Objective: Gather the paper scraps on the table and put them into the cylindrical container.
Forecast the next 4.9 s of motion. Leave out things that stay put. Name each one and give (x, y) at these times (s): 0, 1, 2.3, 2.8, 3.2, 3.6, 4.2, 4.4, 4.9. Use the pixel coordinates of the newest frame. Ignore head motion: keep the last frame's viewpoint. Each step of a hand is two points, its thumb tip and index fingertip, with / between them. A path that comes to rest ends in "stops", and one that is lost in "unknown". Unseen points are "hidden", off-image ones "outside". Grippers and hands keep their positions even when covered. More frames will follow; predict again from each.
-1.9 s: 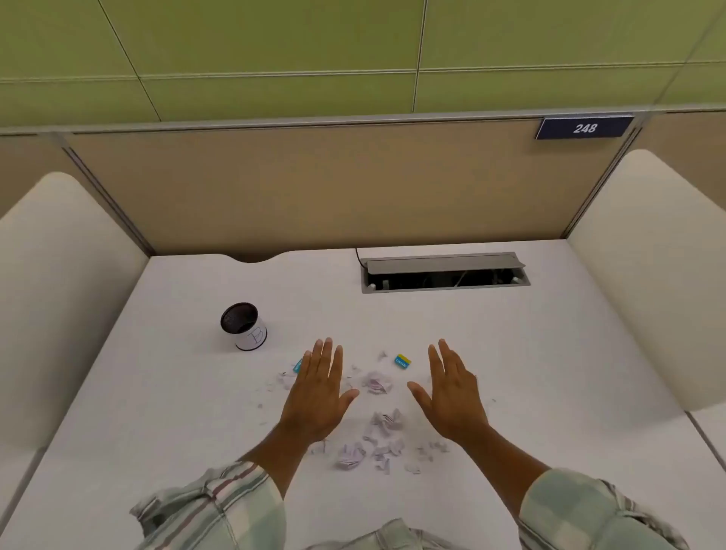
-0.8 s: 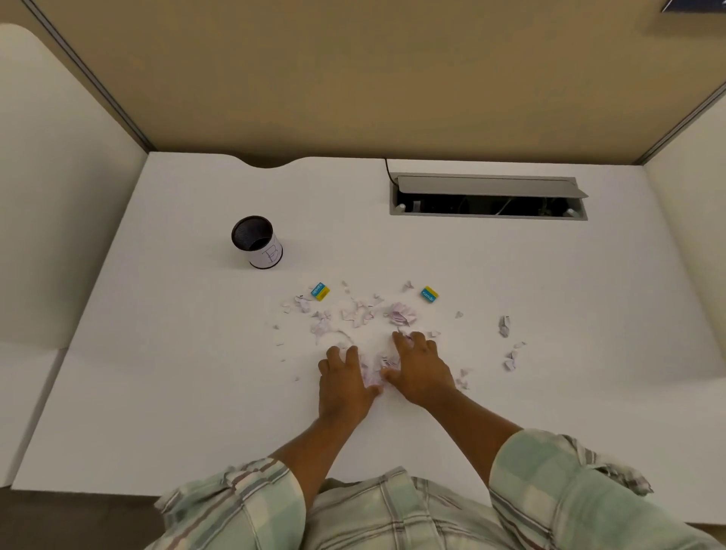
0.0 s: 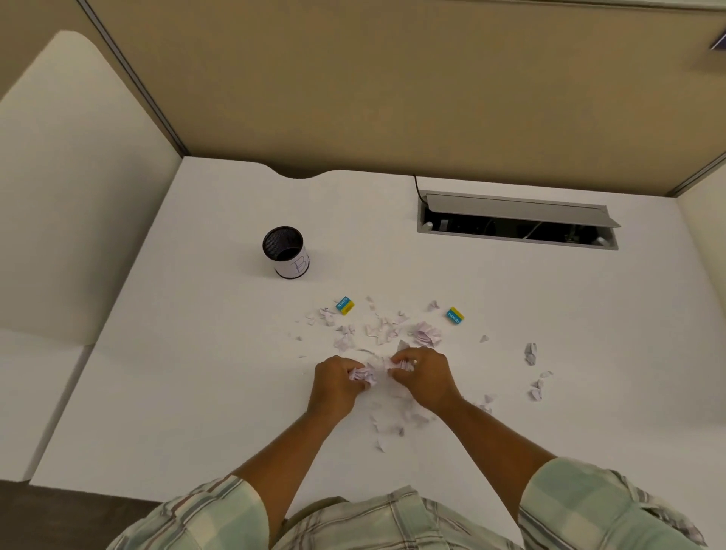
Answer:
bunch of crumpled white paper scraps: (379, 371) (257, 256) (291, 241) (293, 243) (288, 244) stops
bunch of crumpled white paper scraps: (405, 332) (405, 332) (405, 332) (405, 332) (405, 332) (405, 332) (379, 335) (374, 341) (365, 353)
small blue and yellow eraser: (345, 305) (345, 305) (345, 305) (345, 305) (345, 305) (345, 305) (352, 314) (351, 323) (350, 347)
left hand: (369, 380)/(361, 369) (256, 270)/(250, 266) (292, 241)/(286, 225) (284, 248)/(282, 245) (292, 245)/(295, 249) (340, 314)/(317, 288) (368, 361)/(359, 321) (364, 348)/(362, 331) (361, 349)/(358, 349)
right hand: (389, 369)/(392, 360) (276, 247)/(277, 240) (362, 288)/(363, 276) (400, 333)/(397, 323) (455, 344)/(454, 335) (463, 330)/(488, 322) (382, 358)/(396, 314) (380, 351)/(386, 324) (368, 353)/(368, 351)

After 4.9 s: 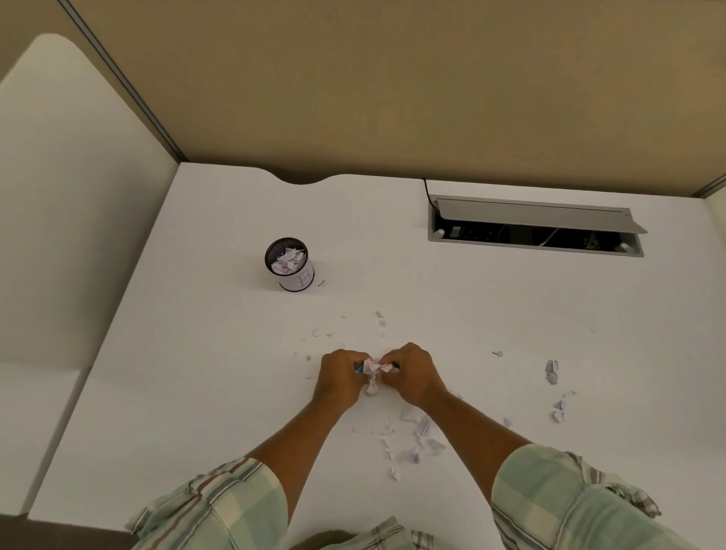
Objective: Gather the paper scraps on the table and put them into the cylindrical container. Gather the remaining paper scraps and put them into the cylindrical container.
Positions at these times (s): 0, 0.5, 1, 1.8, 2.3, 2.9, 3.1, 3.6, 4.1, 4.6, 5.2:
bunch of crumpled white paper scraps: (375, 372) (350, 332) (290, 253) (288, 256) (283, 254) (289, 260) stops
small blue and yellow eraser: (360, 367) (328, 334) hidden hidden hidden hidden hidden hidden hidden hidden hidden
left hand: (372, 371)/(369, 371) (347, 339)/(344, 328) (285, 260)/(280, 247) (273, 256)/(266, 243) (246, 252)/(254, 243) (289, 303)/(274, 287) (289, 299)/(278, 286) (297, 298)/(278, 277) (307, 314)/(290, 294) (335, 371)/(319, 340) (314, 334)/(289, 308)
right hand: (379, 375)/(380, 373) (344, 338)/(348, 330) (282, 254)/(285, 252) (289, 258)/(289, 248) (281, 291)/(286, 265) (295, 285)/(280, 265) (292, 281)/(283, 267) (322, 251)/(323, 253) (329, 309)/(320, 281) (352, 364)/(338, 336) (373, 335)/(380, 303)

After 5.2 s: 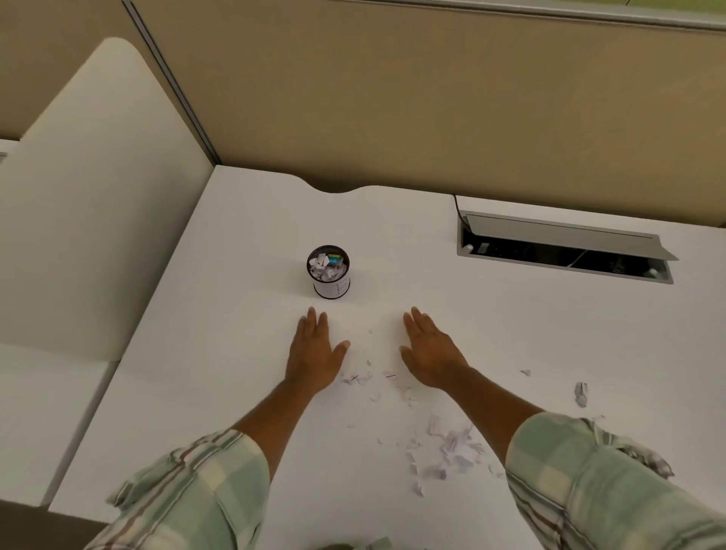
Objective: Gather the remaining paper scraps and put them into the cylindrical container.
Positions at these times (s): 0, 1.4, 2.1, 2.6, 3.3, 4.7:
left hand: (345, 341)/(320, 314) (455, 465)/(438, 419) (401, 412)/(371, 382) (446, 447)/(430, 412) (379, 396)/(351, 366) (446, 438)/(431, 394)
right hand: (404, 346)/(410, 314) (467, 453)/(451, 414) (551, 428)/(564, 399) (481, 462)/(488, 420) (560, 463)/(582, 434) (486, 449)/(486, 408)

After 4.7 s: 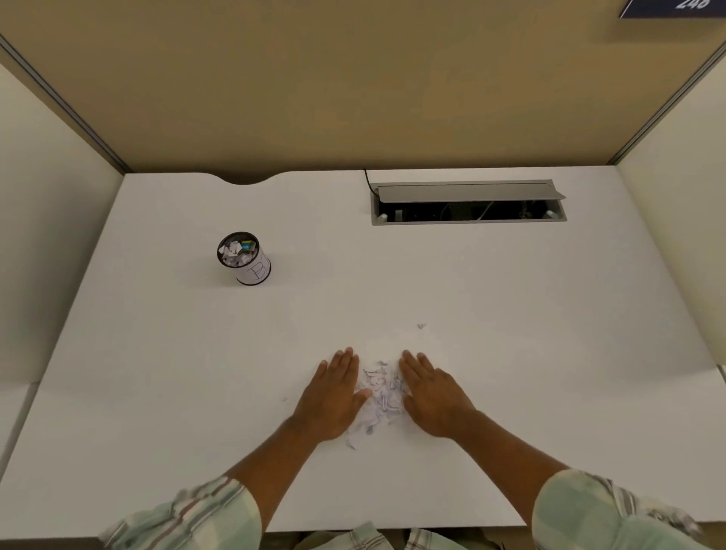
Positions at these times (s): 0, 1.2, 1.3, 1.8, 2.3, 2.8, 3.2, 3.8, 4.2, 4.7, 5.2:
pile of torn white paper scraps: (381, 394) (376, 399) (374, 400) (369, 396) (363, 379) (286, 295) (229, 244) (226, 247) (250, 247) (243, 249) (237, 251)
left hand: (366, 390)/(353, 354) (358, 443)/(333, 383) (364, 443)/(340, 380) (364, 395)/(357, 397) (352, 388)/(348, 387) (269, 301)/(267, 301) (214, 245)/(211, 247) (212, 242)/(210, 245) (248, 243)/(237, 242) (246, 249)/(245, 245) (211, 216)/(217, 215)
right hand: (405, 394)/(405, 358) (414, 442)/(403, 364) (412, 439)/(395, 364) (377, 396)/(375, 388) (376, 390)/(377, 389) (286, 305)/(287, 302) (244, 246)/(246, 248) (248, 244)/(240, 238) (277, 247)/(270, 242) (320, 287)/(308, 284) (337, 312)/(322, 310)

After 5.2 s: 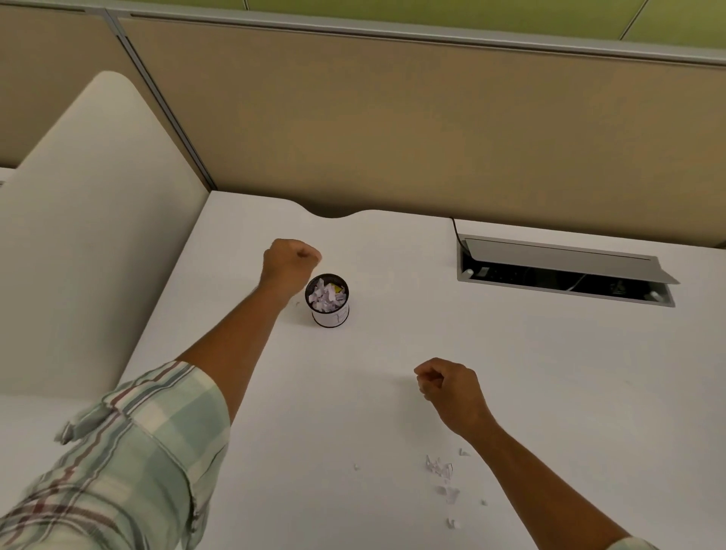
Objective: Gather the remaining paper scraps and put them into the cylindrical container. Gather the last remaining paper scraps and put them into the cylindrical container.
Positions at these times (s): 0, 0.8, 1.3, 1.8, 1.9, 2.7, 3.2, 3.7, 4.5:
small bunch of tiny paper scraps: (442, 475) (442, 475) (442, 475) (442, 475) (442, 475) (442, 475) (446, 483) (422, 471) (431, 469)
left hand: (311, 260)/(318, 260) (295, 325)/(302, 326) (382, 456)/(384, 460) (344, 478)/(336, 464) (355, 485)/(348, 472) (403, 483)/(393, 456) (425, 492)/(429, 471) (421, 489)/(405, 451) (420, 474)/(426, 474)
right hand: (430, 384)/(416, 380) (459, 415)/(448, 411) (495, 456)/(483, 450) (499, 469)/(496, 456) (483, 470)/(479, 455) (536, 504)/(527, 500) (471, 511)/(469, 489) (445, 507)/(441, 459) (448, 475)/(442, 479)

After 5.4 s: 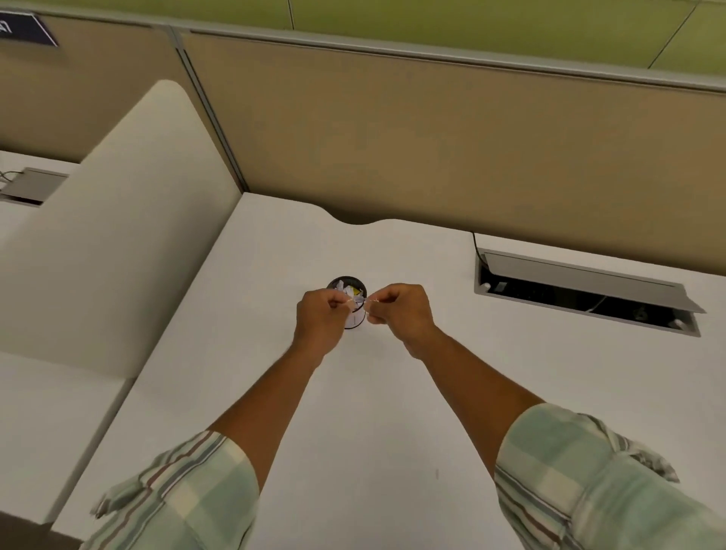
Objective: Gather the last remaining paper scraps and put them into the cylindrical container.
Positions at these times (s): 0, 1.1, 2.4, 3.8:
small bunch of tiny paper scraps: (360, 304) (344, 289) stops
left hand: (347, 302)/(351, 304) (324, 290)/(331, 291) (397, 476)/(392, 454) (373, 461)/(362, 394)
right hand: (367, 307)/(369, 305) (367, 281)/(354, 285) (443, 481)/(445, 473) (368, 300)/(361, 305)

